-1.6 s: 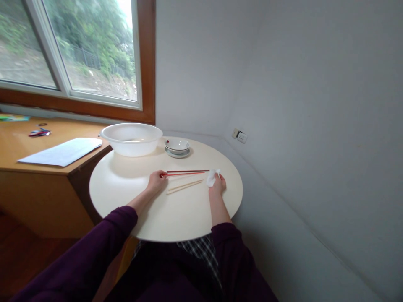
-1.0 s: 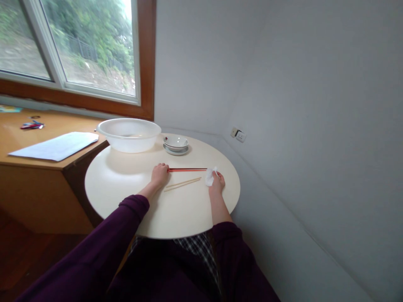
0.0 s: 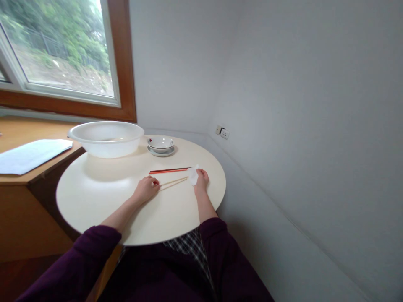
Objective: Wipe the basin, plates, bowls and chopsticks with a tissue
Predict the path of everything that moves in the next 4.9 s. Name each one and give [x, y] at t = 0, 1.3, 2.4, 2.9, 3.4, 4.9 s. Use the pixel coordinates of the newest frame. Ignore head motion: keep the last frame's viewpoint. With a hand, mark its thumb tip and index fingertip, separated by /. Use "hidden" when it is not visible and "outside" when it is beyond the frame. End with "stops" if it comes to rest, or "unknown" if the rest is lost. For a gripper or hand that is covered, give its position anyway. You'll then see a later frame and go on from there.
white tissue: [193, 175] [189, 177] [170, 182] [176, 180] [183, 178] [181, 180]
light wooden chopstick: [170, 182] [167, 165] [176, 172] [172, 176] [166, 175] [151, 169]
left hand: [160, 185]/[159, 186] [152, 175]/[155, 175] [162, 182]/[162, 184] [162, 177]/[159, 182] [147, 168]/[145, 173] [154, 170]/[153, 178]
right hand: [198, 170]/[199, 171] [189, 172]/[193, 168] [166, 181]/[167, 176] [173, 176]/[174, 173] [180, 174]/[182, 172] [176, 174]/[177, 173]

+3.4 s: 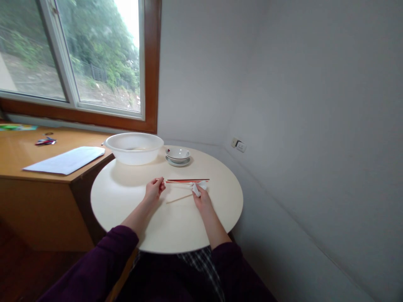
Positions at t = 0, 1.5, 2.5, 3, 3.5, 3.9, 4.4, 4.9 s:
white tissue: [198, 189] [196, 191] [190, 195] [188, 197] [186, 196] [190, 194] [199, 190] [199, 190]
light wooden chopstick: [182, 185] [170, 177] [185, 184] [187, 186] stops
left hand: [166, 177]/[163, 181] [172, 179]/[170, 186] [180, 190]/[182, 195] [182, 191]/[180, 199] [181, 193]/[175, 200] [181, 192]/[174, 199] [179, 191]/[172, 198] [178, 190]/[171, 198]
right hand: [195, 184]/[198, 183] [192, 184]/[192, 183] [192, 182]/[191, 184] [190, 183]/[187, 186] [188, 186]/[182, 188] [191, 183]/[191, 186] [202, 181]/[201, 184] [199, 182]/[201, 184]

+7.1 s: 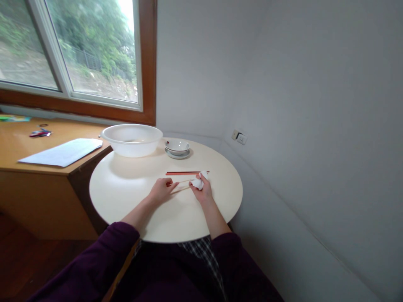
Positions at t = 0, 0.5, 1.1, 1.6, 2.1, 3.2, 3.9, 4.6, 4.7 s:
white tissue: [198, 182] [198, 182] [198, 182] [198, 182] [198, 181] [199, 180] [199, 179] [185, 188] [185, 189]
light wooden chopstick: [186, 180] [186, 180] [186, 180] [186, 180] [186, 180] [185, 179] [163, 165] [165, 169] [166, 169]
left hand: [178, 182]/[170, 190] [178, 183]/[170, 190] [178, 183]/[170, 190] [178, 183]/[170, 190] [178, 183]/[170, 190] [176, 181]/[169, 189] [168, 170]/[169, 173] [172, 173]/[173, 174] [172, 173]/[173, 175]
right hand: [199, 174]/[201, 176] [199, 174]/[201, 176] [199, 174]/[201, 176] [199, 174]/[201, 176] [199, 172]/[200, 176] [199, 173]/[199, 173] [200, 174]/[200, 173] [186, 180]/[183, 178] [185, 180]/[182, 179]

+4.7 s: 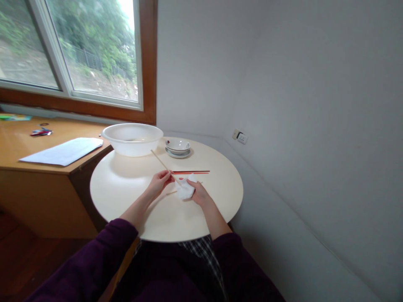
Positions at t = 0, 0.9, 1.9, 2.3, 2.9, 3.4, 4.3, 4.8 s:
white tissue: [185, 188] [188, 182] [201, 179] [194, 180] [184, 185] [187, 182] [194, 179] [196, 179]
light wooden chopstick: [166, 168] [168, 163] [156, 161] [157, 167] [163, 173] [168, 173] [176, 174] [180, 175]
left hand: [172, 172]/[174, 174] [169, 171]/[171, 170] [162, 167]/[162, 169] [166, 169]/[164, 171] [176, 176]/[175, 176] [174, 174]/[174, 174] [162, 170]/[162, 170] [168, 175]/[167, 175]
right hand: [186, 180]/[183, 178] [191, 177]/[187, 174] [203, 175]/[203, 173] [198, 175]/[196, 171] [188, 177]/[185, 175] [190, 175]/[188, 173] [199, 175]/[199, 172] [201, 175]/[201, 172]

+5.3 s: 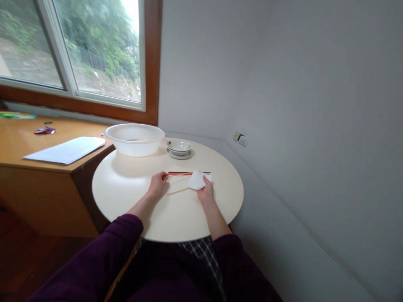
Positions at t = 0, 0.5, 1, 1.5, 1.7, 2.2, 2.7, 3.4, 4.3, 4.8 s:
white tissue: [197, 180] [198, 180] [198, 180] [198, 181] [200, 181] [215, 183] [213, 183] [197, 183] [187, 190] [187, 189]
light wooden chopstick: [183, 190] [183, 190] [183, 190] [183, 190] [183, 190] [188, 188] [190, 187] [190, 174] [192, 180] [193, 181]
left hand: [168, 177]/[170, 178] [170, 176]/[173, 177] [171, 175]/[174, 176] [171, 176]/[174, 176] [171, 174]/[174, 174] [183, 189]/[180, 186] [179, 187]/[179, 189] [180, 180]/[181, 182] [183, 185]/[182, 187] [182, 185]/[181, 186]
right hand: [203, 176]/[202, 173] [203, 176]/[203, 173] [203, 176]/[202, 173] [203, 176]/[202, 173] [206, 176]/[205, 173] [221, 181]/[220, 179] [219, 181]/[218, 180] [201, 177]/[201, 177] [185, 186]/[185, 182] [187, 182]/[187, 181]

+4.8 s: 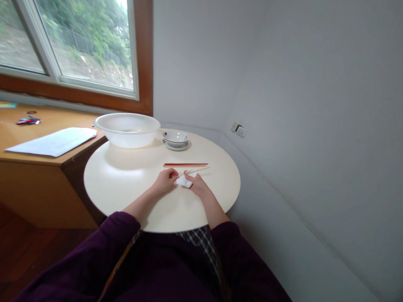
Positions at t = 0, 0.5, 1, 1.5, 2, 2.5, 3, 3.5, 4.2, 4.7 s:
light wooden chopstick: [190, 172] [190, 172] [189, 173] [180, 170] [176, 169] [177, 169] [169, 168] [167, 166] stops
left hand: [179, 176]/[177, 177] [179, 176]/[177, 180] [177, 169]/[173, 174] [164, 162]/[161, 167] [160, 160]/[158, 165] [167, 161]/[165, 165] [178, 170]/[177, 173] [174, 164]/[170, 170] stops
right hand: [183, 174]/[184, 172] [182, 176]/[182, 173] [184, 174]/[185, 172] [187, 172]/[188, 170] [188, 171]/[190, 170] [192, 169]/[192, 172] [186, 171]/[188, 175] stops

